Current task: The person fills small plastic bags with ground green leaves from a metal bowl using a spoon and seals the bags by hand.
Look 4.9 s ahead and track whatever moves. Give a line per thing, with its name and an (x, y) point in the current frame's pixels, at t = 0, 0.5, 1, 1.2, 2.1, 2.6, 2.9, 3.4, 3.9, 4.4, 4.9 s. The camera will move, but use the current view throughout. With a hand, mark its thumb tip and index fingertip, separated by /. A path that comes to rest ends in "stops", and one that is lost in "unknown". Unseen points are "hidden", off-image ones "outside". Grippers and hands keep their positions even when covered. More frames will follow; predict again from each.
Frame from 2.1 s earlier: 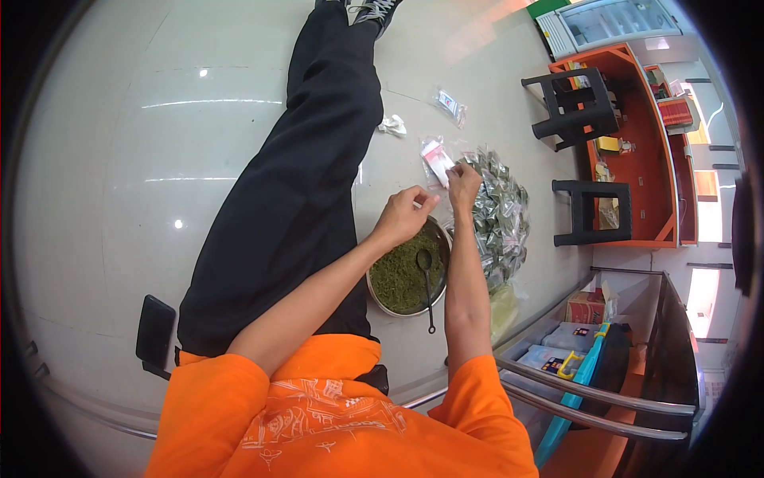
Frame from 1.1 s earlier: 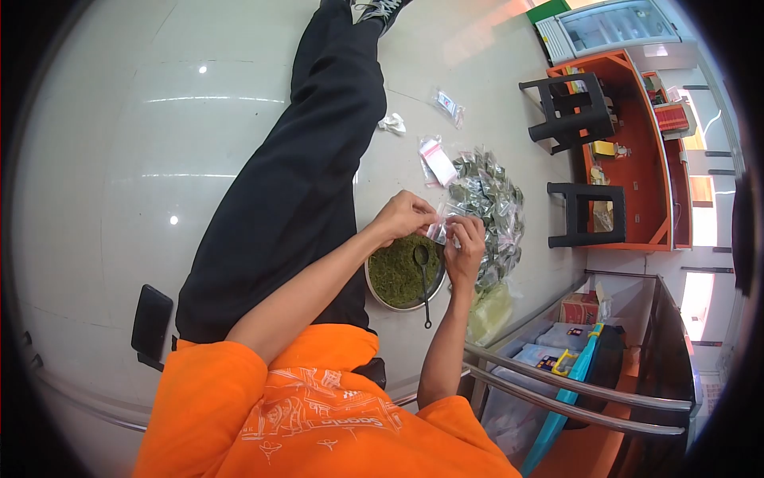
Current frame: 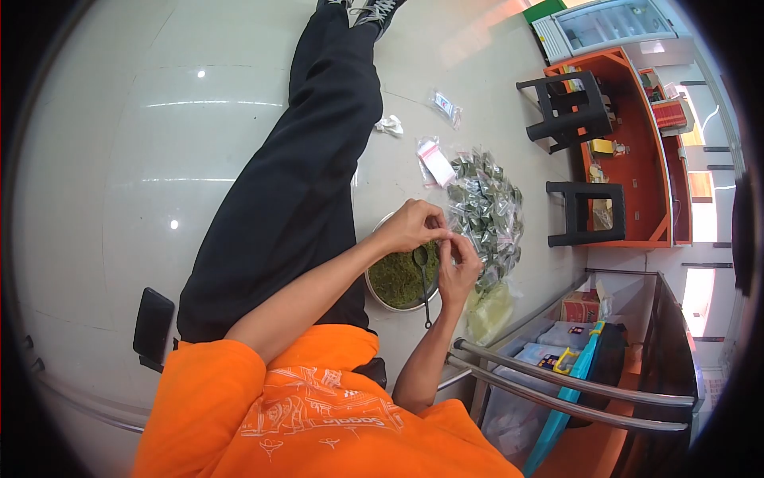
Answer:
small clear zip bag: (448, 232) (449, 230) (448, 243) (446, 244) (460, 244) (454, 257) (451, 251) (444, 250) (395, 230) stops
left hand: (449, 236)/(441, 230) (447, 233)/(440, 230) (442, 238)/(434, 238) (438, 238)/(427, 240) (448, 254)/(455, 238) (443, 252)/(453, 242) (443, 252)/(450, 245) (444, 256)/(441, 242) (419, 230)/(394, 214) stops
right hand: (448, 239)/(448, 234) (447, 235)/(447, 235) (446, 238)/(447, 241) (447, 237)/(447, 242) (453, 245)/(461, 231) (437, 260)/(438, 255) (432, 258)/(437, 240) (453, 265)/(454, 251) (431, 292)/(435, 289) (438, 298)/(437, 289) (446, 289)/(443, 278)

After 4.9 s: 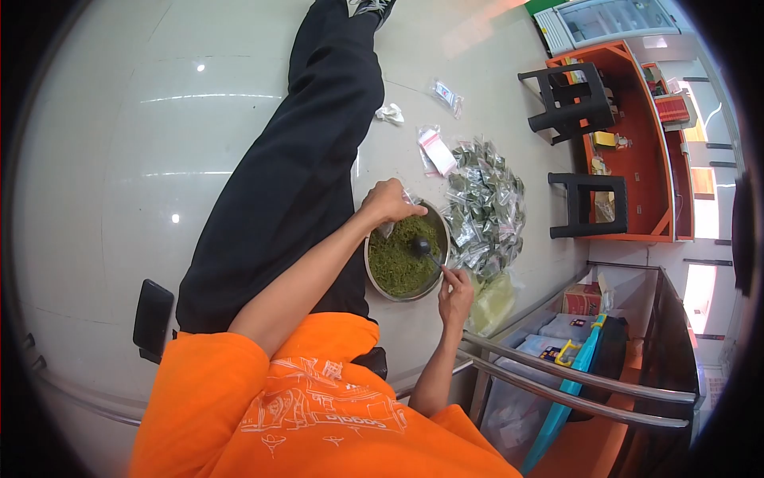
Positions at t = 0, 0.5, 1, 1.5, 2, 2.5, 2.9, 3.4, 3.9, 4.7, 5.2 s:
black plastic spoon: (434, 261) (422, 268) (438, 270) (435, 281) (434, 280) (437, 279) (437, 278) (443, 276) (452, 273) (457, 257) (441, 268)
small clear zip bag: (396, 215) (401, 216) (398, 215) (398, 216) (399, 217) (426, 228) (425, 226) (427, 230) (432, 244) (436, 243) (432, 225)
left hand: (424, 214)/(396, 200) (429, 215)/(402, 205) (426, 214)/(402, 203) (426, 215)/(403, 203) (425, 218)/(403, 207) (421, 241)/(421, 220) (420, 240)/(421, 218) (419, 241)/(424, 219) (420, 253)/(430, 234) (437, 257)/(437, 235) (455, 238)/(435, 221)
right hand: (448, 278)/(444, 267) (430, 282)/(428, 272) (442, 282)/(444, 278) (440, 288)/(450, 290) (439, 288)/(449, 291) (443, 289)/(454, 292) (442, 286)/(452, 291) (448, 287)/(458, 292) (461, 285)/(475, 286) (470, 277)/(471, 264) (453, 259)/(457, 250)

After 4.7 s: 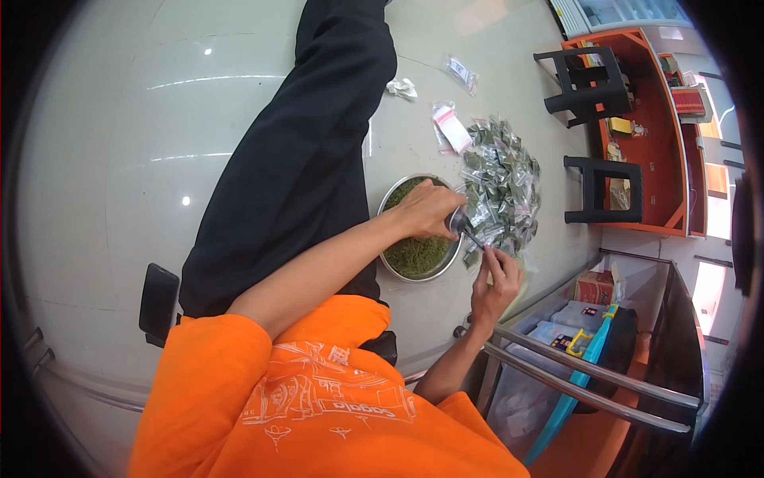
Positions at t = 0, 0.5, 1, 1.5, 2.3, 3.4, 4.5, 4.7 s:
black plastic spoon: (473, 238) (456, 249) (442, 248) stops
small clear zip bag: (451, 222) (447, 204) (455, 220) (450, 222) (450, 226) (457, 225) hidden hidden
left hand: (452, 238)/(452, 214) (471, 218)/(450, 200) (466, 215)/(463, 211) (464, 219)/(461, 213) (461, 218)/(461, 213) (467, 215)/(463, 210) (453, 168)/(446, 173) (453, 168)/(446, 174)
right hand: (486, 259)/(487, 245) (468, 240)/(472, 231) (474, 225)/(474, 220) (468, 227)/(471, 221) (471, 227)/(473, 223) (469, 231)/(471, 228) (447, 138)/(447, 136) (449, 139)/(451, 138)

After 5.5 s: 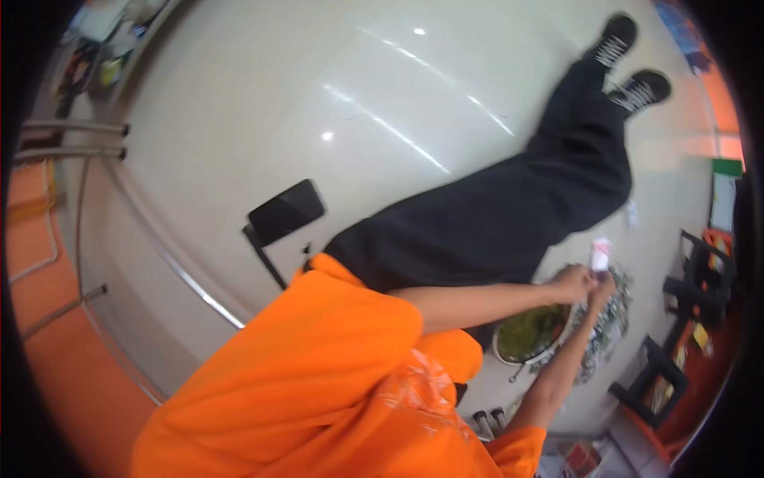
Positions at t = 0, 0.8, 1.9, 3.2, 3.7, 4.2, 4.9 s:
small clear zip bag: (596, 275) (592, 291) (593, 317) (567, 345) (578, 336) (579, 349) (588, 317)
left hand: (596, 283)/(588, 285) (594, 279)/(591, 285) (592, 325)/(587, 323) (567, 342)/(559, 338) (573, 338)/(564, 331) (575, 347)/(593, 346) (586, 331)/(589, 314)
right hand: (593, 272)/(597, 273) (596, 303)/(599, 300) (580, 329)/(591, 325) (576, 348)/(571, 352) (575, 344)/(583, 337) (567, 345)/(575, 340) (560, 354)/(567, 350)

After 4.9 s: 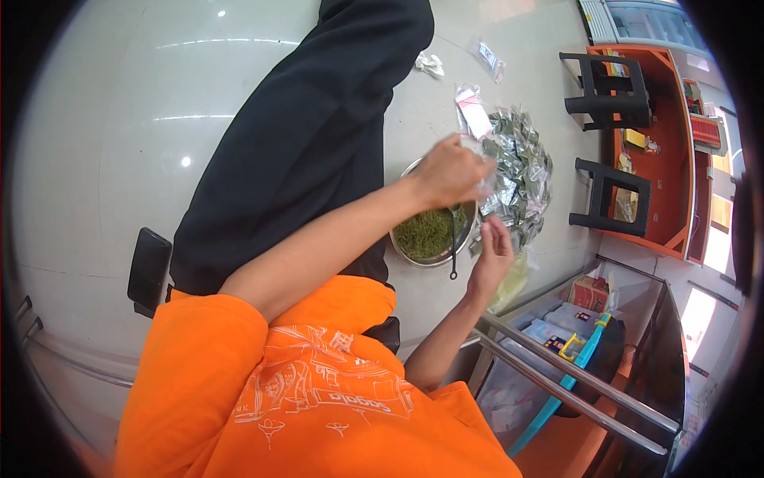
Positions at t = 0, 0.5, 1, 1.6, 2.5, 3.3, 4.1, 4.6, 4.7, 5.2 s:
black plastic spoon: (454, 232) (464, 215) (452, 212) (465, 206) (458, 204) (465, 238) (468, 242) (466, 242) (465, 244) (478, 241)
small clear zip bag: (480, 177) (430, 174) (435, 171) (438, 159) (443, 156) (439, 165) (440, 160) (451, 161) (454, 164) (459, 195)
left hand: (487, 192)/(479, 173) (452, 175)/(428, 160) (458, 169)/(430, 155) (463, 154)/(435, 148) (465, 150)/(437, 144) (468, 165)/(445, 155) (462, 169)/(443, 149) (454, 175)/(445, 154) (454, 177)/(448, 156) (447, 200)/(460, 181)
right hand: (480, 228)/(485, 219) (471, 240)/(473, 226) (473, 236)/(469, 218) (481, 234)/(478, 214) (473, 229)/(468, 210) (468, 247)/(471, 240) (465, 255)/(477, 255) (465, 257)/(478, 258) (465, 257)/(478, 258) (484, 258)/(500, 257)

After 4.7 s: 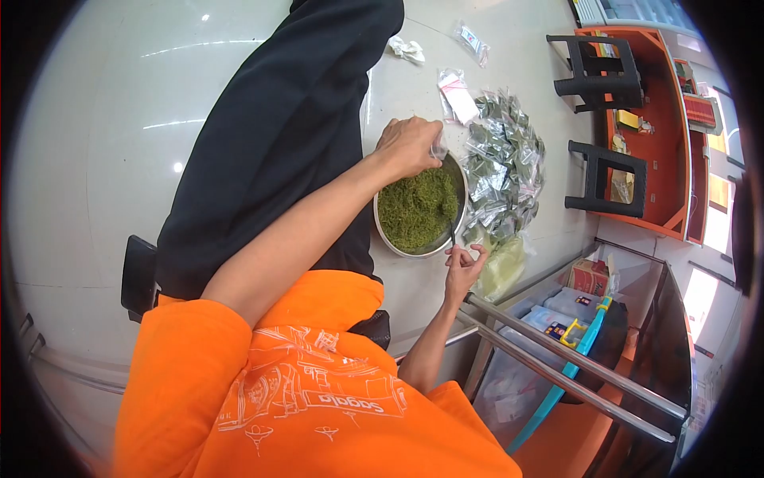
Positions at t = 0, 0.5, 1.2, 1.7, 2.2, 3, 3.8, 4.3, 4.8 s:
black plastic spoon: (454, 232) (467, 228) (467, 227) (473, 213) (479, 217) (460, 224) (445, 229) stops
small clear zip bag: (437, 149) (445, 182) (443, 205) (452, 198) (456, 192) (456, 174) (460, 198) stops
left hand: (438, 163)/(430, 142) (433, 187)/(445, 167) (433, 213)/(449, 192) (449, 211)/(459, 189) (454, 210)/(463, 180) (466, 191)/(451, 161) (470, 197)/(468, 189) (469, 195)/(468, 188) (465, 200)/(466, 195)
right hand: (457, 245)/(470, 246) (475, 245)/(492, 244) (481, 236)/(496, 227) (484, 231)/(485, 223) (493, 243)/(496, 233) (467, 233)/(468, 228) (478, 210)/(480, 204) (473, 206)/(476, 202) (470, 206)/(473, 204)

